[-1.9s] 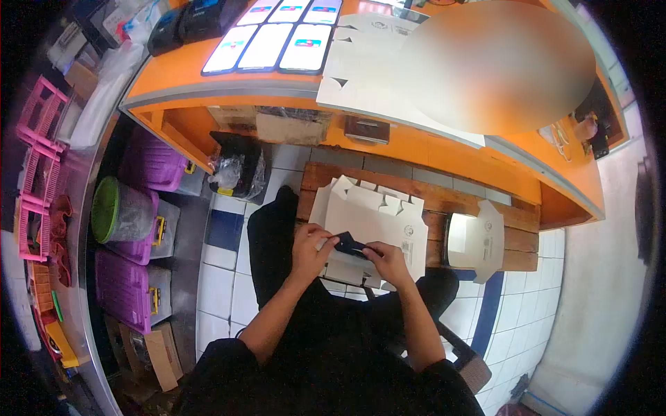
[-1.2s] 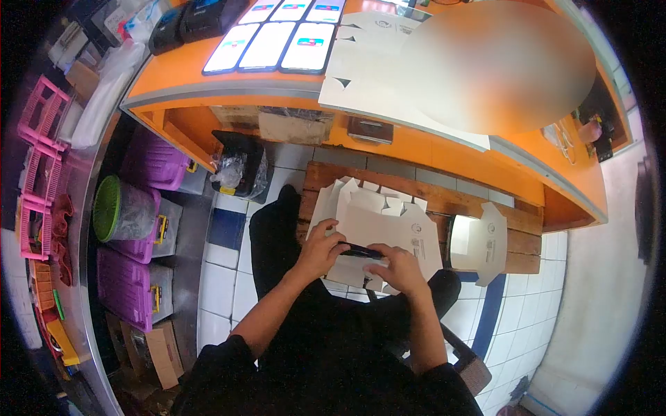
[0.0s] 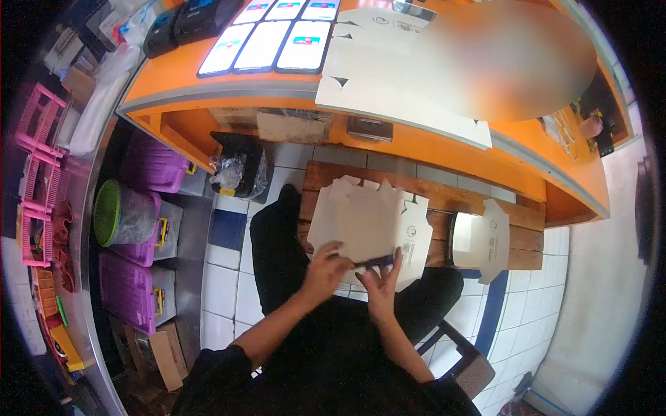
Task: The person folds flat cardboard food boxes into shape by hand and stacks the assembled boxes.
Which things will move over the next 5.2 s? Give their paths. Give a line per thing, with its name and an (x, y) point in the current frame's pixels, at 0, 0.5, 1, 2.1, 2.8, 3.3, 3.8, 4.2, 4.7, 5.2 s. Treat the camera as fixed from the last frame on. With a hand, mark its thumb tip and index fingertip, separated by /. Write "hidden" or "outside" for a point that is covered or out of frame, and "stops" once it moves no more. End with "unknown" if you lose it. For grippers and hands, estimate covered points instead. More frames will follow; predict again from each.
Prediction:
blue and orange cardboard food box: (369, 227) (370, 276) (382, 271) (406, 264) (414, 280) (396, 280) (386, 280) (386, 271) (478, 230) (481, 237)
left hand: (348, 266)/(348, 262) (334, 246)/(335, 230) (349, 275)/(357, 265) (362, 283)/(373, 265) (366, 281)/(364, 263) (367, 280)/(365, 263) (358, 273)/(353, 240) (356, 268)/(349, 240) (361, 261)/(356, 242) (347, 258)/(338, 238)
right hand: (360, 275)/(392, 248) (420, 283)/(423, 254) (406, 279)/(402, 256) (403, 255)/(391, 248) (362, 282)/(366, 270) (356, 283)/(362, 268) (351, 289)/(355, 274) (347, 287)/(350, 270) (450, 255)/(453, 244) (447, 240)/(454, 234)

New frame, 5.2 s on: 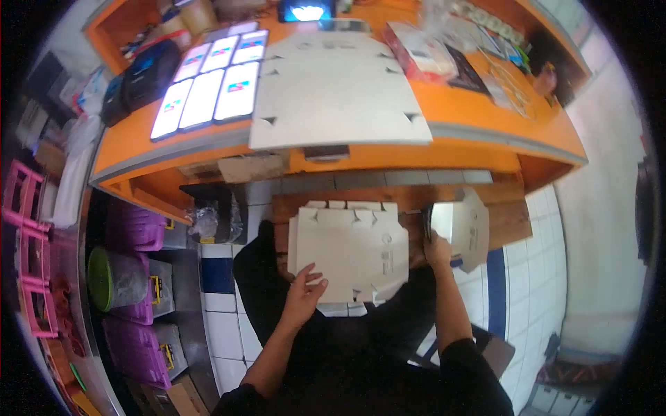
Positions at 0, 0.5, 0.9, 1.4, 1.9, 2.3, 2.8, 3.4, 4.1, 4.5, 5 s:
blue and orange cardboard food box: (351, 253) (351, 253) (347, 254) (351, 244) (354, 242) (354, 242) (347, 235) (350, 242) (358, 269) (351, 273) (376, 270)
left hand: (323, 281)/(312, 263) (313, 278)/(292, 269) (297, 272)/(294, 262) (321, 268)/(321, 263) (318, 266)/(314, 260) (319, 264)/(314, 262) (324, 263)/(320, 260) (334, 290)/(324, 280) (303, 274)/(325, 274) (324, 280)/(326, 282) (342, 303)/(341, 276)
right hand: (424, 238)/(430, 230) (338, 307)/(333, 283) (343, 284)/(344, 276) (345, 266)/(349, 262) (346, 273)/(350, 267) (379, 266)/(379, 262) (368, 266)/(370, 260) (374, 277)/(384, 264) (386, 280)/(380, 265) (360, 290)/(364, 284) (373, 264)/(363, 263)

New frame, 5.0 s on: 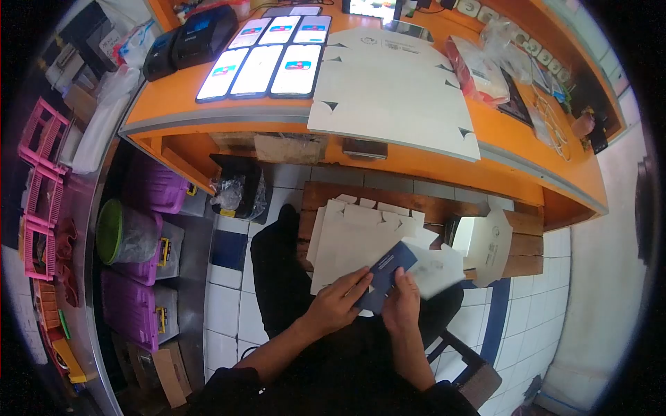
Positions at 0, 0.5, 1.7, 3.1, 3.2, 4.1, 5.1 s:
blue and orange cardboard food box: (401, 274) (395, 272) (401, 289) (485, 250) stops
blue and orange cardboard food box: (359, 237) (359, 237) (359, 237) (359, 237) (359, 237) (386, 247) (377, 245)
left hand: (361, 300)/(368, 274) (369, 290)/(376, 264) (368, 282)/(366, 261) (328, 260)/(315, 252) (332, 267)/(312, 258) (324, 260)/(323, 248) (344, 260)/(336, 257)
right hand: (401, 267)/(391, 265) (387, 277)/(376, 272) (363, 298)/(370, 283) (351, 302)/(354, 274) (353, 303)/(353, 275) (377, 272)/(378, 270) (397, 277)/(397, 269)

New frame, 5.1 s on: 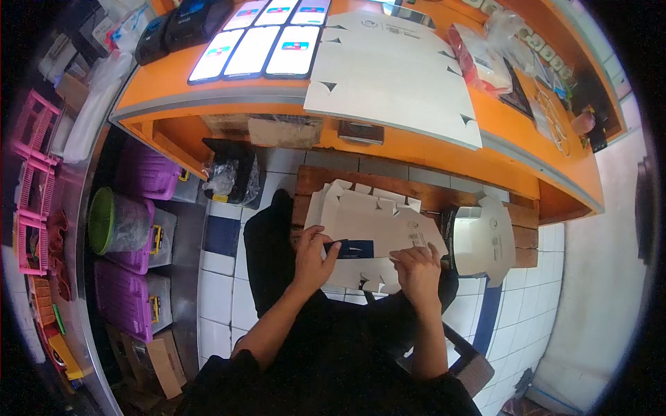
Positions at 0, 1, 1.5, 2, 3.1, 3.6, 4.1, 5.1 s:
blue and orange cardboard food box: (380, 233) (383, 246) (375, 266) (378, 263) (371, 273) (405, 277) (392, 267) (419, 280)
left hand: (339, 247)/(331, 243) (334, 257)/(326, 247) (306, 255)/(324, 251) (323, 265)/(329, 254) (380, 301)/(385, 273) (355, 292)/(368, 282) (352, 275)/(365, 263) (388, 303)/(385, 288)
right hand: (394, 265)/(393, 256) (387, 272)/(398, 258) (382, 284)/(372, 275) (376, 280)/(390, 297) (396, 263)/(371, 260) (400, 258)/(391, 249) (395, 261)/(375, 259) (362, 285)/(359, 274)

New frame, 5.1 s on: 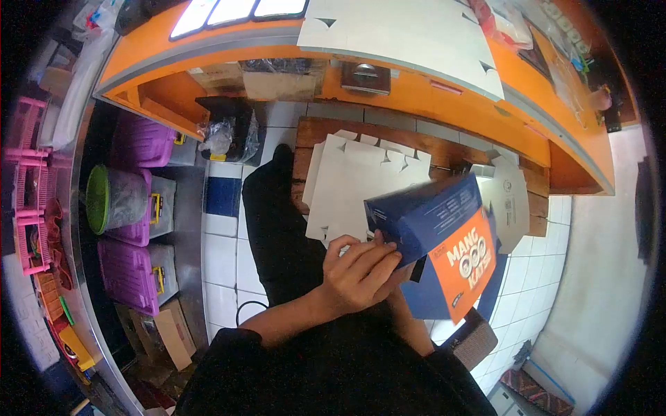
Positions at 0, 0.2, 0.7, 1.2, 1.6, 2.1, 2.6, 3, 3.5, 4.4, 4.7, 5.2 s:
blue and orange cardboard food box: (437, 244) (411, 251) (415, 259) (427, 215) (506, 204) (505, 199) stops
blue and orange cardboard food box: (359, 185) (359, 185) (359, 185) (359, 185) (359, 185) (359, 185) (359, 185) (359, 185) (359, 185) (370, 197) (372, 195) (375, 183)
left hand: (399, 268)/(396, 252) (393, 260)/(393, 248) (385, 255)/(372, 205) (360, 229)/(352, 196) (363, 233)/(356, 204) (352, 232)/(349, 206) (332, 219)/(325, 200) (325, 214)/(310, 198) (320, 208)/(313, 194) (326, 205)/(330, 208) (313, 196)/(327, 202) (339, 192)/(330, 182)
right hand: (370, 246)/(366, 234) (370, 257)/(374, 240) (361, 265)/(374, 238) (419, 251)/(410, 234) (471, 200)/(486, 187) (467, 202)/(475, 205) (434, 208)/(446, 202) (347, 245)/(350, 225) (352, 244)/(354, 232) (358, 240)/(360, 229) (362, 225)/(367, 221) (382, 202)/(384, 199)

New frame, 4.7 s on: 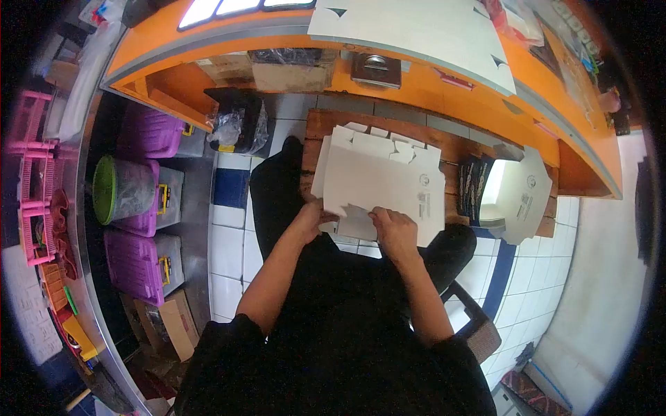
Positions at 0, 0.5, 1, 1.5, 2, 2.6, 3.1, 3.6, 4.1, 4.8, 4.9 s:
blue and orange cardboard food box: (382, 187) (385, 174) (399, 179) (391, 181) (390, 176) (387, 184) (399, 271) (395, 230) (417, 211) stops
left hand: (322, 187)/(336, 194) (348, 184)/(340, 174) (362, 210)/(359, 204) (347, 195)/(336, 190) (369, 218)/(363, 213) (381, 245)/(377, 239) (351, 217)/(356, 218) (347, 223)/(348, 222) (380, 249)/(381, 210) (378, 236)/(384, 204) (383, 248)/(384, 205)
right hand: (370, 217)/(375, 214) (391, 195)/(393, 192) (379, 204)/(380, 199) (416, 218)/(420, 211) (412, 222)/(411, 211) (405, 217)/(413, 205) (432, 257)/(412, 233) (400, 231)/(401, 222) (411, 217)/(403, 208) (404, 226)/(387, 209) (391, 230)/(386, 213)

